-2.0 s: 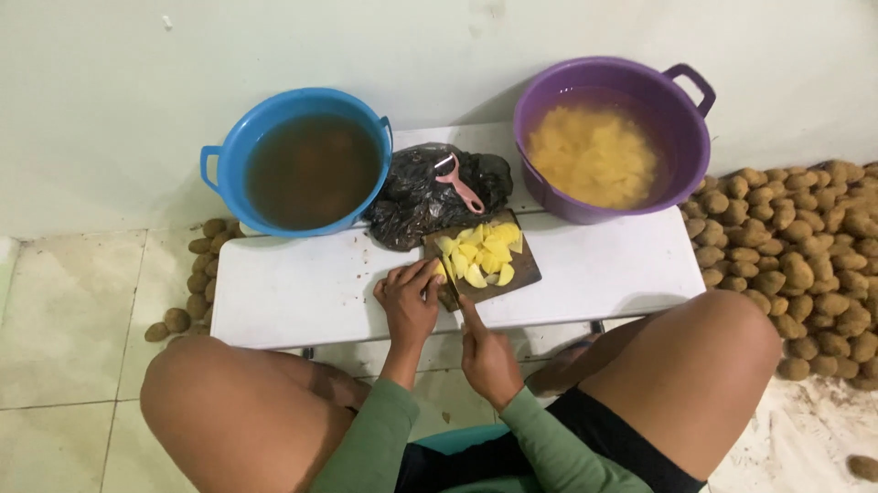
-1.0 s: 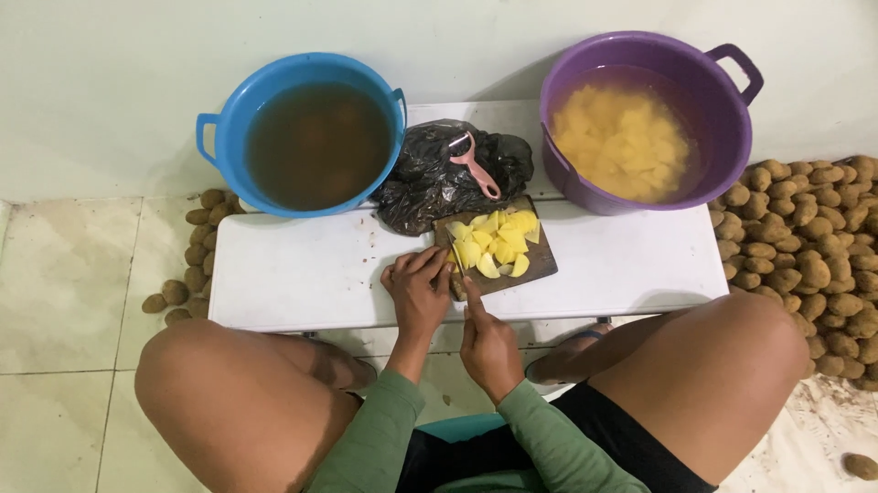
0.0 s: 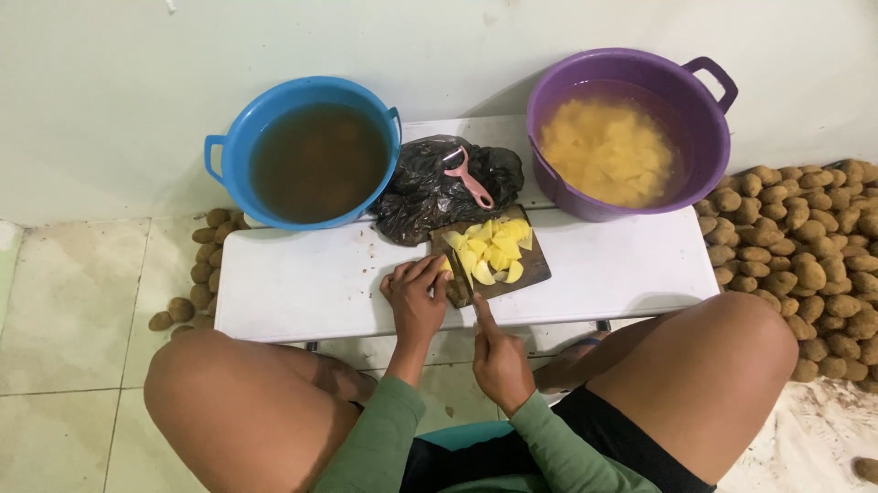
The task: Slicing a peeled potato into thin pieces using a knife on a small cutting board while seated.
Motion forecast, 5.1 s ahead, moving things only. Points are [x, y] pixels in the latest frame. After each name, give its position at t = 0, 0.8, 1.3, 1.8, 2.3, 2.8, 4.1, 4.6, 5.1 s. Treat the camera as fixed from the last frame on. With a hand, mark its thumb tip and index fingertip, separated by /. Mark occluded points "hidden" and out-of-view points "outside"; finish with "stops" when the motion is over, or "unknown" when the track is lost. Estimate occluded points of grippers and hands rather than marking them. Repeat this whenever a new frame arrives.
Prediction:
kitchen knife: [471, 286] [460, 280] [455, 279] [461, 283] [457, 280] [456, 281] [486, 301] [465, 296] [467, 291]
right hand: [482, 335]/[479, 293] [472, 329]/[466, 289] [465, 321]/[460, 282] [479, 322]/[473, 286] [470, 325]/[463, 284] [467, 314]/[460, 278] [498, 343]/[500, 303] [475, 342]/[475, 304] [474, 336]/[476, 298]

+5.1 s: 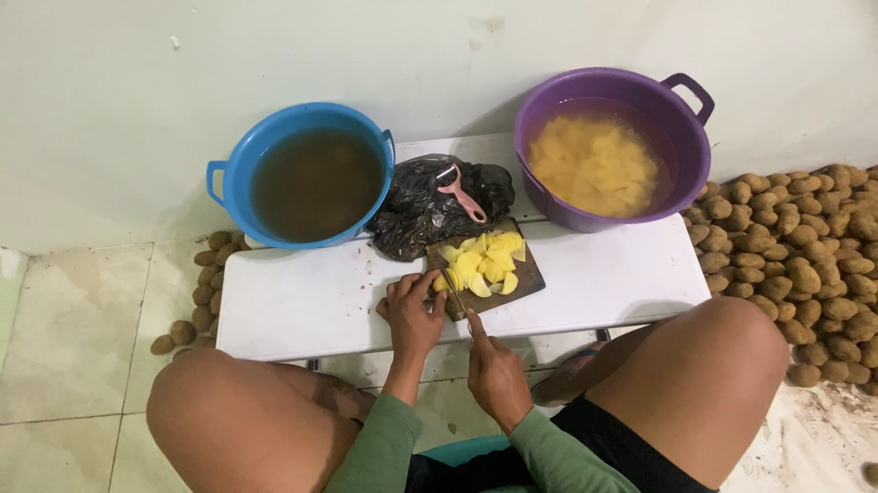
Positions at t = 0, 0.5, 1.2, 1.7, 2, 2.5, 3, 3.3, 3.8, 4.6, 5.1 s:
right hand: [471, 348]/[472, 311] [466, 340]/[463, 301] [462, 345]/[455, 298] [470, 337]/[471, 299] [466, 338]/[463, 300] [465, 339]/[462, 301] [471, 344]/[458, 302] [470, 346]/[455, 301] [475, 347]/[473, 306] [467, 351]/[455, 307] [468, 336]/[462, 299]

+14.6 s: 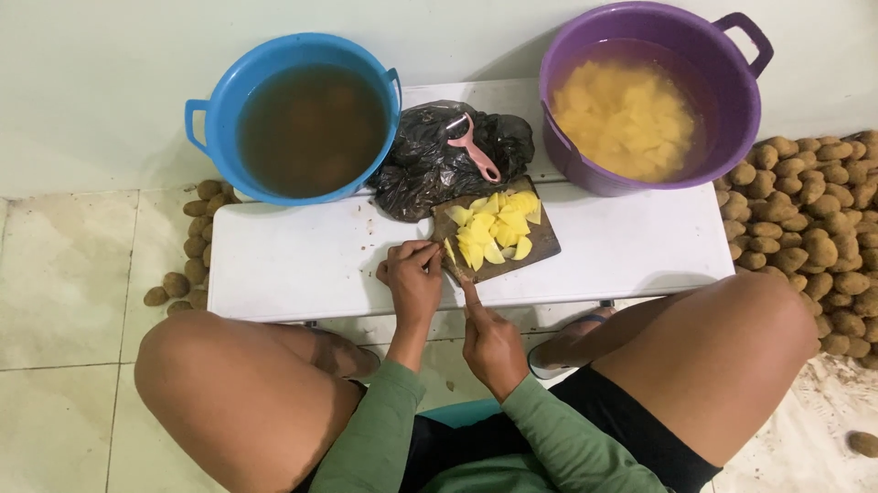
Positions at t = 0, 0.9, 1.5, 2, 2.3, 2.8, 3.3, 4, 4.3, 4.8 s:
kitchen knife: [461, 274] [466, 267] [462, 271] [463, 269] [461, 270] [464, 268] [483, 275] [511, 279] [540, 303] [586, 261]
left hand: [438, 252]/[439, 248] [442, 252]/[441, 248] [441, 252]/[441, 248] [440, 250]/[441, 249] [440, 251]/[442, 249] [445, 250]/[444, 249] [451, 252]/[444, 241] [499, 237]/[450, 192] [477, 235]/[435, 201] [436, 283]/[425, 249]
right hand: [474, 319]/[464, 280] [486, 306]/[484, 280] [476, 316]/[468, 278] [476, 316]/[467, 277] [473, 315]/[465, 276] [476, 313]/[469, 273] [491, 309]/[492, 278] [521, 318]/[519, 285] [549, 343]/[553, 307] [599, 295]/[598, 268]

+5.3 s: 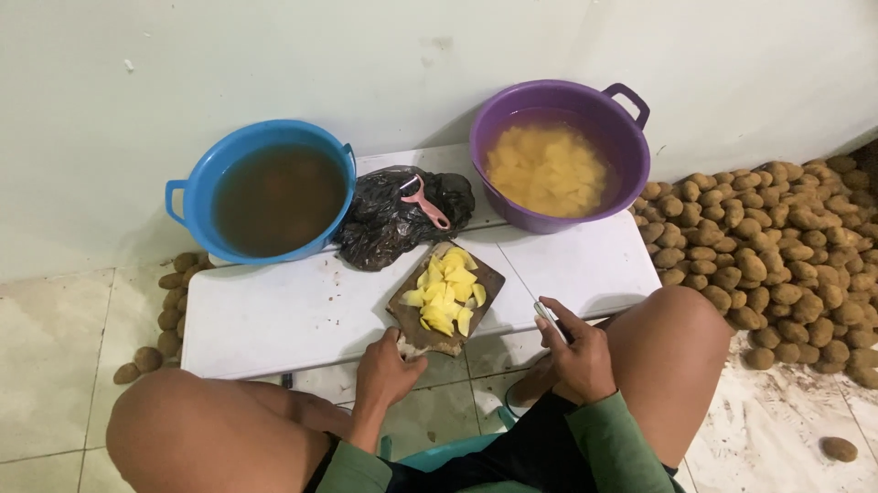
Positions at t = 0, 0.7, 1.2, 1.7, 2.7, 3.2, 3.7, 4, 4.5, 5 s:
kitchen knife: [532, 297] [556, 269] [535, 215] [561, 196] [537, 202] [577, 185] [580, 184] [613, 179] [611, 177] [597, 169]
small wooden cutting board: [444, 297] [449, 262] [518, 171] [523, 185] [513, 183] [506, 178] [491, 154] [490, 151] [466, 221] [433, 299]
pile of potato slices: [446, 290] [450, 251] [520, 161] [544, 172] [526, 174] hidden hidden hidden hidden hidden
left hand: [424, 358]/[405, 342] [422, 336]/[399, 320] [513, 218]/[459, 206] [532, 210]/[486, 202] [522, 207]/[473, 201] [507, 206]/[460, 188] [469, 194]/[440, 192] [476, 193]/[446, 187] [425, 279]/[421, 261] [377, 343]/[383, 309]
right hand: [539, 321]/[540, 300] [579, 312]/[578, 278] [561, 235]/[554, 214] [573, 211]/[570, 195] [554, 233]/[548, 210] [592, 208]/[592, 191] [604, 207]/[590, 214] [639, 208]/[623, 216] [624, 209]/[632, 195] [616, 201]/[622, 188]

